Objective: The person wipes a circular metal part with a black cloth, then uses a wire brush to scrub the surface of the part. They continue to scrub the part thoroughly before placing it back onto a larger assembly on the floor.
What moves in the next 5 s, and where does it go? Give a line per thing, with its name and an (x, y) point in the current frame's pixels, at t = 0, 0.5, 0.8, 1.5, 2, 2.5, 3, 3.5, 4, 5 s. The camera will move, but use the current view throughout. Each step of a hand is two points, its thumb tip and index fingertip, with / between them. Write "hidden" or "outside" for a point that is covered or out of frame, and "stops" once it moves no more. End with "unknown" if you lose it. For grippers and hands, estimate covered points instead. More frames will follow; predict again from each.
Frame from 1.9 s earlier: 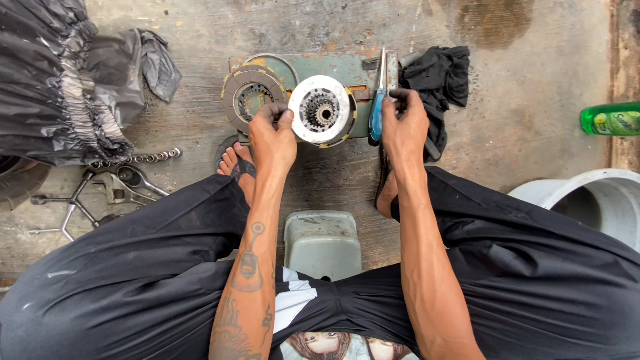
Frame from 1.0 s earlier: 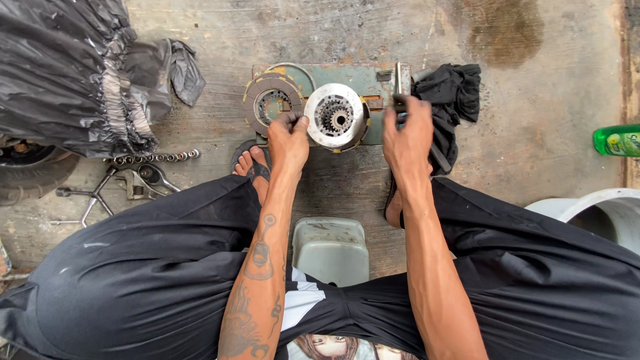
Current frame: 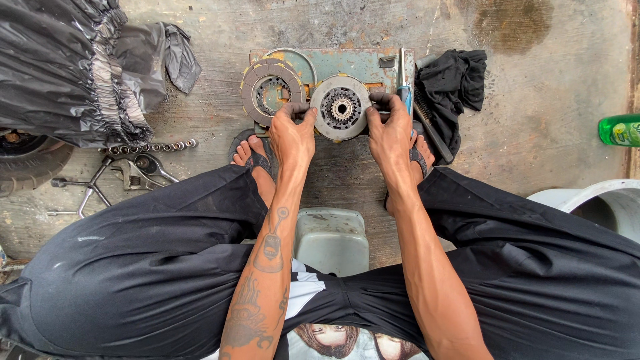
right hand: (371, 108)/(372, 96) (371, 109)/(374, 97) (371, 110)/(373, 97) (371, 113)/(377, 96) (370, 112)/(376, 94) (371, 112)/(378, 93) (374, 105)/(385, 87) (368, 104)/(369, 90) (370, 105)/(377, 96) (366, 107)/(376, 93)

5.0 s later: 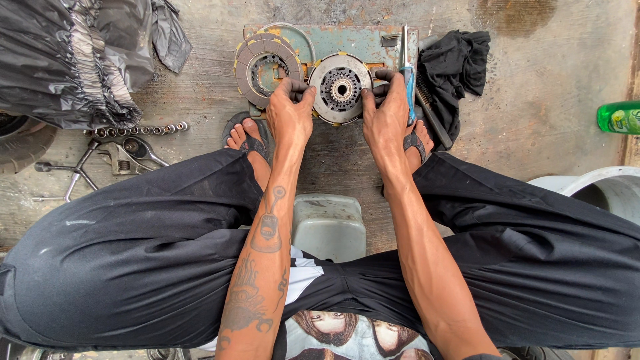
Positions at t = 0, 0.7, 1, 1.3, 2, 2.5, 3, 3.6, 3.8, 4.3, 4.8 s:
steel clutch plate with inner teeth: (340, 88) (341, 89) (340, 88) (354, 77) (346, 84) (341, 91) stops
left hand: (311, 89)/(309, 90) (314, 89)/(309, 95) (313, 88)/(310, 93) (314, 71)/(319, 89) (314, 82)/(313, 75) (309, 86)/(305, 87) stops
right hand: (366, 89)/(377, 73) (367, 90)/(379, 74) (369, 88)/(382, 73) (386, 76)/(387, 63) (377, 83)/(380, 73) (370, 89)/(374, 78) (371, 88)/(385, 73) (378, 94)/(390, 73) (376, 94)/(392, 78) (373, 92)/(388, 77) (373, 90)/(392, 72)

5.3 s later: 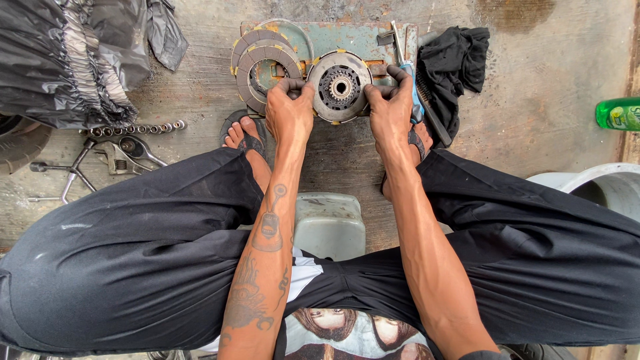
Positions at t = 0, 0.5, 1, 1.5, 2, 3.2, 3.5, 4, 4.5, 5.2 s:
steel clutch plate with inner teeth: (340, 87) (340, 87) (339, 86) (339, 87) (339, 86) (340, 87) (340, 87) (331, 54) (325, 32) hidden
small dark piece of sandpaper: (385, 38) (385, 38) (385, 38) (385, 38) (385, 38) (385, 38) (385, 38) (385, 38) (397, 16) hidden
left hand: (310, 85)/(309, 89) (310, 82)/(308, 91) (311, 82)/(309, 87) (312, 82)/(308, 88) (311, 83)/(308, 89) (311, 84)/(308, 89) (311, 84)/(309, 89) (312, 54)/(308, 62) (298, 39)/(291, 38) unknown
right hand: (370, 85)/(389, 69) (371, 85)/(389, 69) (371, 87)/(388, 71) (371, 88)/(388, 69) (370, 89)/(388, 70) (371, 90)/(386, 69) (370, 89)/(388, 67) (419, 33)/(422, 12) (394, 17)/(402, 17) unknown

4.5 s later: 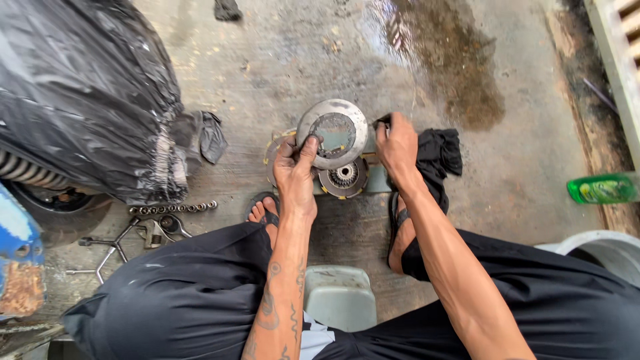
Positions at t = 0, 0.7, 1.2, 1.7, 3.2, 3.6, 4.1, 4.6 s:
steel clutch plate with inner teeth: (332, 133) outside (400, 11) (397, 5) (354, 77) (356, 53) (351, 89) (343, 89)
small dark piece of sandpaper: (381, 123) (439, 27) (415, 64) (438, 36) (369, 97) (373, 89) (357, 104) (345, 103)
left hand: (314, 137)/(310, 137) (298, 15)/outside (367, 53)/(346, 58) (360, 51)/(346, 47) (338, 99)/(331, 91) (345, 89)/(315, 74) (334, 109)/(328, 103) (327, 109)/(324, 105)
right hand: (379, 123)/(384, 124) (450, 29)/outside (414, 72)/(423, 69) (445, 53)/(450, 27) (365, 98)/(369, 98) (371, 100)/(380, 97) (354, 107)/(353, 107) (345, 106)/(344, 104)

